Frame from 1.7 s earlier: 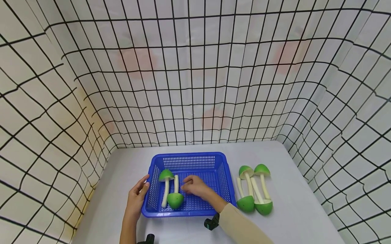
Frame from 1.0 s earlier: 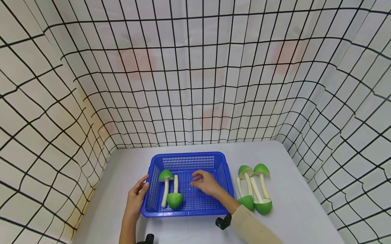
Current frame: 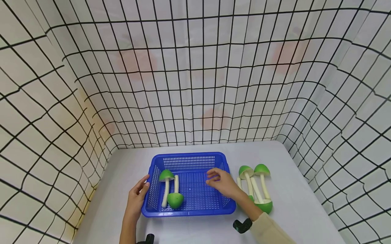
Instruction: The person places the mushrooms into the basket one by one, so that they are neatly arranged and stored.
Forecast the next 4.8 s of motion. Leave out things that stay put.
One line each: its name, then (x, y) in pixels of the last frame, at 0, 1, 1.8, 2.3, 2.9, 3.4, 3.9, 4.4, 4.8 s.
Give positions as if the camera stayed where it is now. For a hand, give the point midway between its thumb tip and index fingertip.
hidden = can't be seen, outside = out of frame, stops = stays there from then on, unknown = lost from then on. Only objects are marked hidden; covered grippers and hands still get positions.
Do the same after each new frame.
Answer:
right hand: (209, 177) (230, 171) (246, 171) (255, 173) (265, 176) (268, 178) (269, 181) (268, 185) (266, 186)

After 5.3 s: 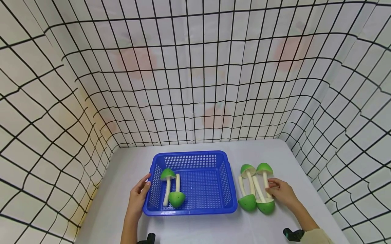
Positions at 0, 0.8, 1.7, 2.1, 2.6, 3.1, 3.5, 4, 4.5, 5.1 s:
green-capped toy mushroom with white stem: (265, 178) (267, 175) (262, 170) (258, 167) (254, 165) (249, 164) (242, 164) (231, 162) (223, 164) (214, 164)
right hand: (269, 184) (270, 180) (264, 175) (261, 172) (257, 170) (252, 169) (246, 167) (236, 167) (228, 168) (220, 168)

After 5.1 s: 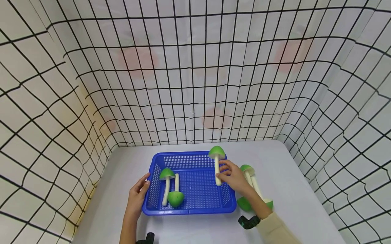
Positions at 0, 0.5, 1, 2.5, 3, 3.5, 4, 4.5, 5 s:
green-capped toy mushroom with white stem: (217, 163) (211, 163) (206, 166) (196, 173) (192, 175) (187, 177) (185, 179) stops
right hand: (220, 168) (214, 169) (209, 171) (199, 178) (195, 180) (191, 183) (189, 184) (188, 185) (188, 187)

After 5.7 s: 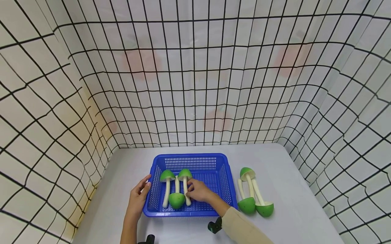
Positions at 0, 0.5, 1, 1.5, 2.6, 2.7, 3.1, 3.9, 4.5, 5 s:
right hand: (189, 189) (191, 187) (197, 185) (202, 183) (219, 176) (222, 175) (231, 172) (246, 172) (253, 175) (255, 181)

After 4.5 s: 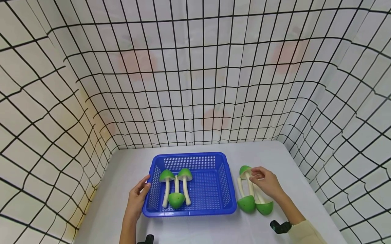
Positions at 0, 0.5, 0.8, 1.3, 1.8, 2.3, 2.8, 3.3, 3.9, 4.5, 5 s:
green-capped toy mushroom with white stem: (261, 199) (261, 199) (261, 199) (262, 198) (261, 199) (262, 197) (260, 194) (259, 188) (254, 183) (246, 179) (238, 176)
right hand: (253, 173) (254, 179) (255, 181) (260, 185) (259, 187) (260, 185) (260, 181) (258, 175) (254, 169) (248, 164) (240, 162)

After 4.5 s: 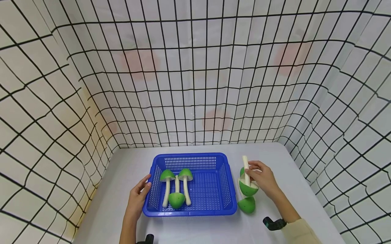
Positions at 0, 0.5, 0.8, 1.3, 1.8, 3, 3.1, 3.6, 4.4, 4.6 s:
green-capped toy mushroom with white stem: (247, 180) (239, 177) (234, 178) (226, 178) (219, 180) (208, 185) (206, 186) (203, 189) (199, 194) (199, 195)
right hand: (248, 165) (240, 163) (236, 163) (226, 165) (221, 167) (208, 172) (207, 173) (204, 177) (201, 182) (200, 184)

